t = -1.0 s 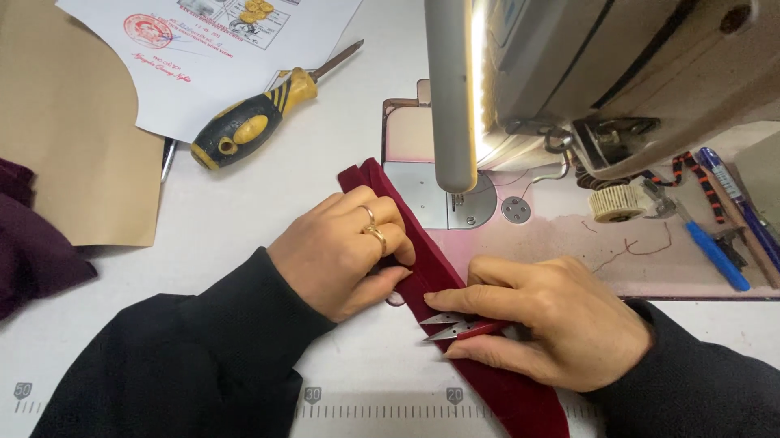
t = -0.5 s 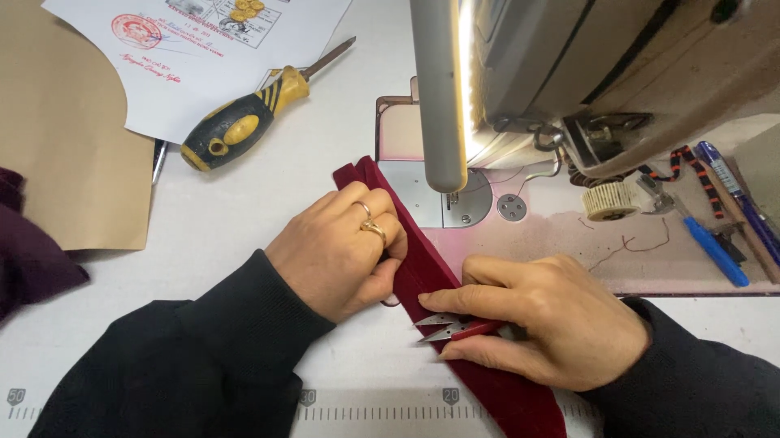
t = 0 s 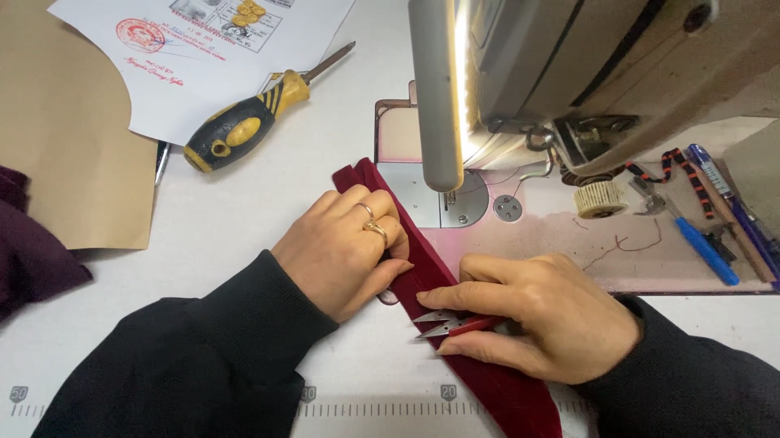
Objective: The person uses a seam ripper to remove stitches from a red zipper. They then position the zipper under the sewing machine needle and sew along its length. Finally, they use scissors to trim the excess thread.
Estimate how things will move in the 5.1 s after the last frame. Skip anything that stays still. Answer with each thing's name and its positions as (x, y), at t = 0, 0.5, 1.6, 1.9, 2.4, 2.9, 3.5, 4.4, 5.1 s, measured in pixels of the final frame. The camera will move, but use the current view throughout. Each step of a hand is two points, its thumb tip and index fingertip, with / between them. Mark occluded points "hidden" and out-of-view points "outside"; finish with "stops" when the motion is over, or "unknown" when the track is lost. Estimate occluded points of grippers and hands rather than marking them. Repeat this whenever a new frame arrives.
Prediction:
left hand: (408, 265)/(390, 253) (414, 272)/(391, 252) (394, 255)/(392, 251) (389, 243)/(383, 245) (389, 254)/(386, 245) (388, 249)/(390, 249) (395, 248)/(394, 245) (394, 248)/(396, 251) (387, 243)/(385, 240)

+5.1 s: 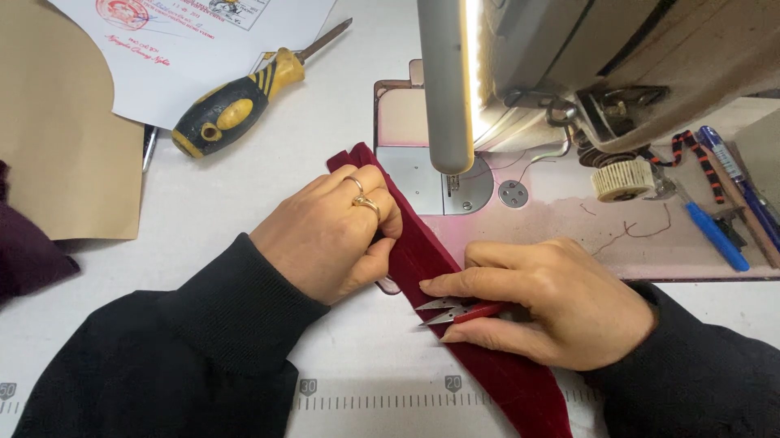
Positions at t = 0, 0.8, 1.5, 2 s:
left hand: (383, 236)/(381, 234) (398, 254)/(384, 232) (392, 248)/(376, 238) (393, 247)/(383, 245)

